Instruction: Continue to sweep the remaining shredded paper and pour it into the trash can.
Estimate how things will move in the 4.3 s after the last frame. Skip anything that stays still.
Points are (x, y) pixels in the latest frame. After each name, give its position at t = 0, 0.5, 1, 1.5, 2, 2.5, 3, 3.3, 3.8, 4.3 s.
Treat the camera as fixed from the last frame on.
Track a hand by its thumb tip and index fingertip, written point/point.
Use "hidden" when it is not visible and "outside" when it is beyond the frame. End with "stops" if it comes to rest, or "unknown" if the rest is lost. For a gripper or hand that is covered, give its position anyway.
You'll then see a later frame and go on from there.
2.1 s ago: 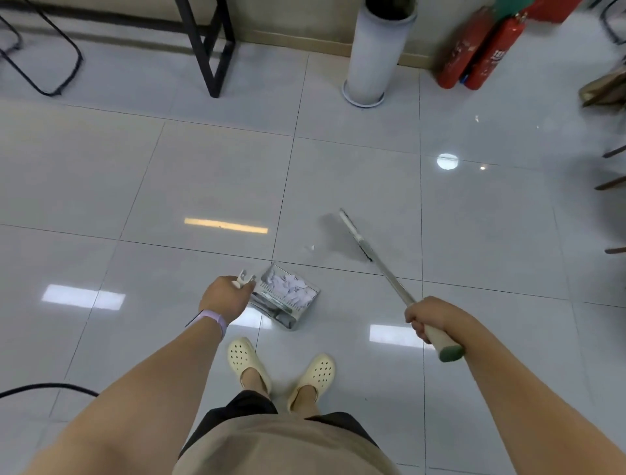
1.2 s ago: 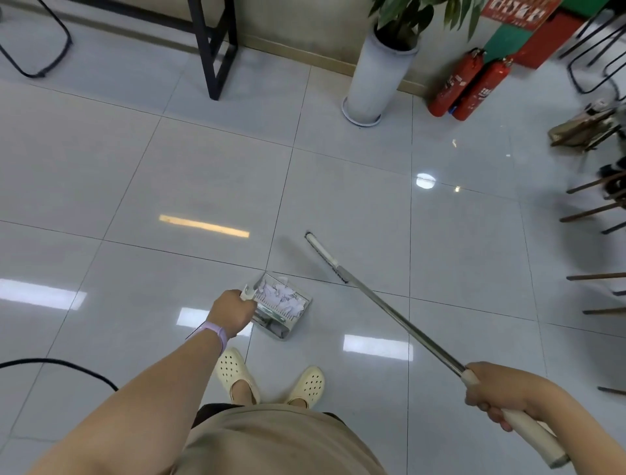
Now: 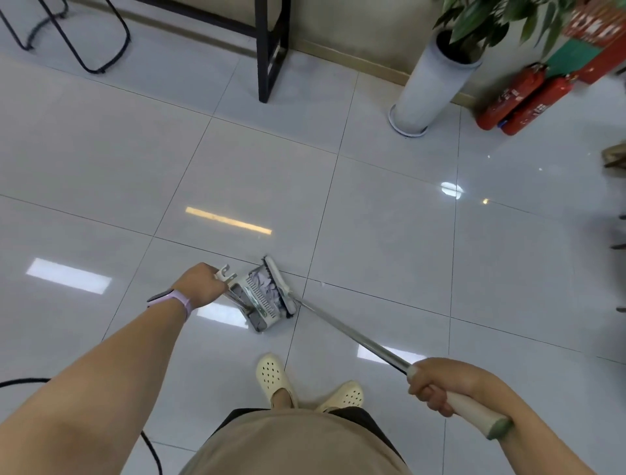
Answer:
long-handled broom with black bristles: (350, 332) (380, 302) (369, 322) (370, 335) (394, 322) (374, 363) (392, 361) (388, 366) (371, 331) (376, 378)
long-handled white and green dustpan: (260, 298) (265, 293) (277, 292) (279, 296) (279, 300) (277, 304) (276, 305) (275, 308) stops
left hand: (222, 288)/(215, 295) (240, 296)/(238, 299) (244, 281)/(240, 286) (241, 293)/(238, 299) (240, 294)/(238, 299) (238, 298)/(236, 301) (239, 298)/(236, 303) (240, 298)/(235, 303) (235, 303)/(229, 308) (243, 299)/(235, 305)
right hand: (414, 395)/(421, 382) (413, 368)/(412, 363) (443, 394)/(449, 381) (400, 395)/(399, 393) (450, 401)/(445, 394) (441, 444)/(429, 437) (439, 440)/(432, 431) (433, 446)/(426, 438) (405, 413)/(403, 399) (437, 454)/(426, 447)

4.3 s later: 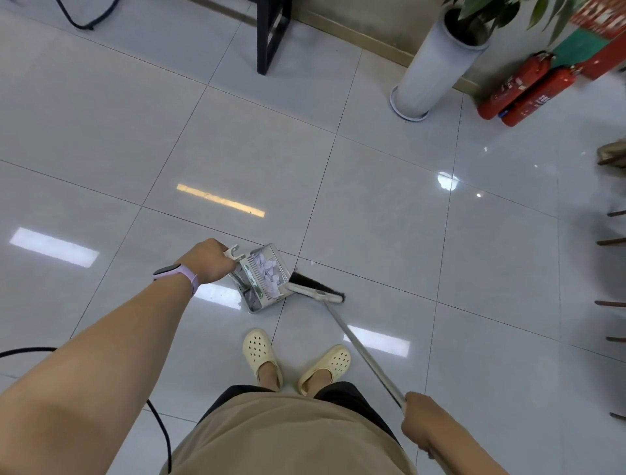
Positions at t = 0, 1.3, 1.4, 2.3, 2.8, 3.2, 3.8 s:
long-handled broom with black bristles: (361, 349) (420, 325) (414, 318) (416, 303) (391, 246) (379, 234) (381, 242)
long-handled white and green dustpan: (262, 278) (284, 281) (287, 282) (253, 270) (265, 211) (304, 184) (325, 185)
left hand: (232, 265)/(223, 271) (255, 271)/(252, 277) (258, 275)/(255, 280) (220, 259)/(212, 266) (235, 215)/(232, 223) (256, 181)/(255, 180) (281, 179)/(280, 182)
right hand: (416, 420)/(406, 414) (462, 426)/(456, 415) (449, 403)/(443, 393) (452, 386)/(452, 377) (407, 303)/(408, 302) (390, 275)/(388, 279) (380, 279)/(382, 287)

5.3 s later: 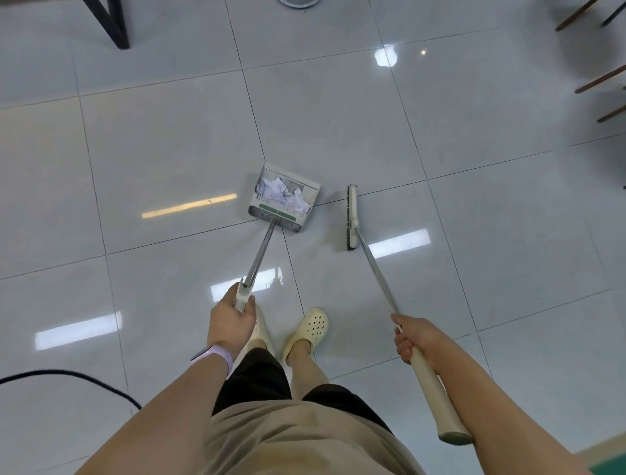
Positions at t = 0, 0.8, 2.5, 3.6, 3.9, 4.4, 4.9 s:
long-handled broom with black bristles: (379, 277) (349, 324) (346, 306) (303, 293) (327, 292) (333, 300) (340, 300)
long-handled white and green dustpan: (284, 198) (202, 302) (235, 245) (234, 250) (235, 248) stops
left hand: (249, 296)/(248, 281) (138, 345)/(136, 356) (199, 219)/(186, 226) stops
right hand: (389, 319)/(398, 331) (362, 384)/(361, 385) (378, 355)/(380, 359) (336, 349)/(333, 353) (350, 343)/(352, 356) (353, 353)/(354, 362) (355, 353)/(356, 361)

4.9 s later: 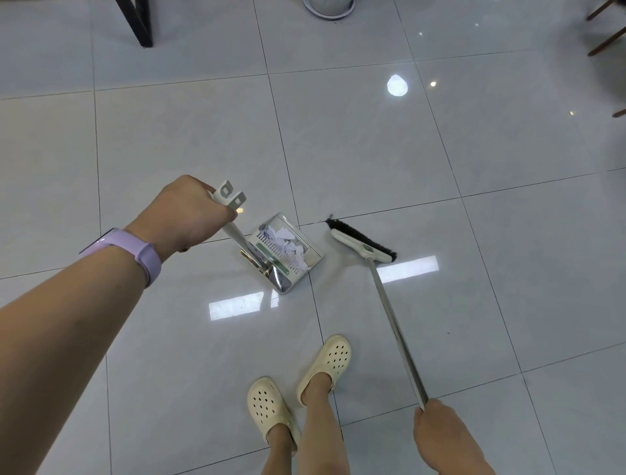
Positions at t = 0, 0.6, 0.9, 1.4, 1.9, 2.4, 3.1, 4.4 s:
long-handled broom with black bristles: (395, 328) (392, 315) (402, 306) (407, 277) (377, 264) (380, 265) (428, 237) (418, 270)
long-handled white and green dustpan: (282, 253) (283, 255) (285, 254) (302, 243) (315, 216) (315, 214) (326, 198) (331, 204)
left hand: (230, 211)/(209, 219) (226, 214)/(213, 222) (227, 214)/(215, 217) (247, 202)/(236, 210) (253, 186)/(243, 198) (249, 189)/(242, 195) (275, 181)/(269, 195) (277, 156)/(277, 169)
right hand: (421, 404)/(422, 415) (416, 386)/(419, 405) (423, 369)/(428, 393) (423, 327)/(432, 354) (402, 326)/(414, 357) (396, 318)/(399, 342) (440, 291)/(453, 314) (425, 329)/(432, 354)

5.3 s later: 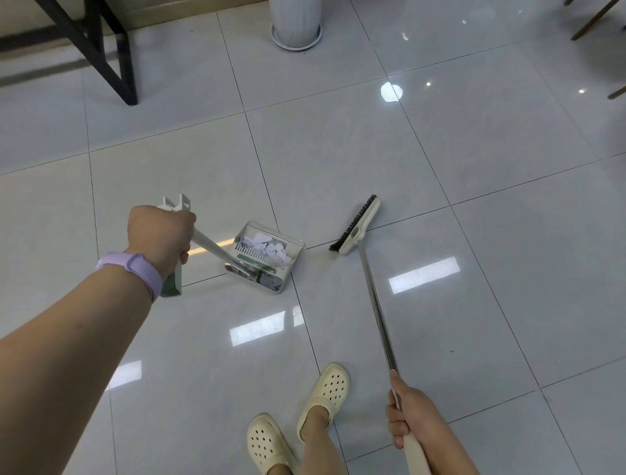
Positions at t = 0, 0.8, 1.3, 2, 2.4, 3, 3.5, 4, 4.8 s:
long-handled broom with black bristles: (378, 311) (380, 317) (379, 316) (383, 315) (380, 317) (342, 333) (315, 260) (325, 267) (320, 203)
long-handled white and green dustpan: (265, 257) (256, 272) (259, 265) (265, 251) (262, 250) (250, 258) (246, 257) (246, 253) (235, 220)
left hand: (188, 218)/(184, 226) (167, 226)/(163, 234) (173, 222)/(169, 227) (173, 210)/(176, 211) (163, 216)/(157, 223) (146, 227)/(142, 236) (138, 220)/(136, 230) (137, 211)/(132, 216) (96, 150)/(91, 180)
right hand: (388, 374)/(396, 404) (391, 377)/(395, 408) (388, 375)/(393, 405) (391, 375)/(395, 405) (395, 387)/(402, 420) (357, 399)/(360, 431) (323, 288)/(328, 310) (333, 297)/(334, 319) (330, 237)/(331, 255)

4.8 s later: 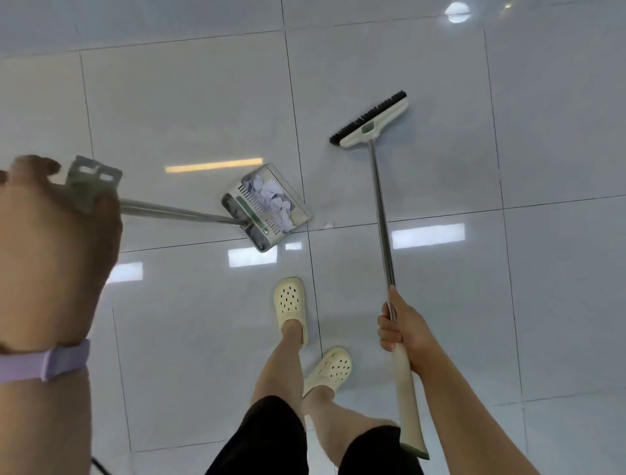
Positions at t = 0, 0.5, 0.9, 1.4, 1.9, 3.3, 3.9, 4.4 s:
long-handled broom with black bristles: (384, 240) (391, 203) (388, 213) (386, 216) (388, 199) (458, 260) (337, 307) (394, 266)
long-handled white and green dustpan: (264, 208) (268, 206) (268, 206) (268, 206) (268, 206) (241, 252) (213, 257) (175, 260)
small white paper scrap: (329, 225) (329, 225) (330, 225) hidden hidden (302, 255) hidden hidden
left hand: (100, 163)/(93, 188) (331, 207)/(327, 201) (330, 222)/(327, 213) (330, 218)/(328, 220) (280, 195)/(275, 194) (88, 196)/outside (65, 280)/(50, 275) (67, 220)/(60, 247)
right hand: (388, 287)/(387, 314) (391, 238)/(388, 256) (389, 235)/(386, 252) (387, 237)/(383, 255) (391, 235)/(388, 255) (495, 309)/(502, 320) (374, 354)/(388, 360) (461, 354)/(482, 364)

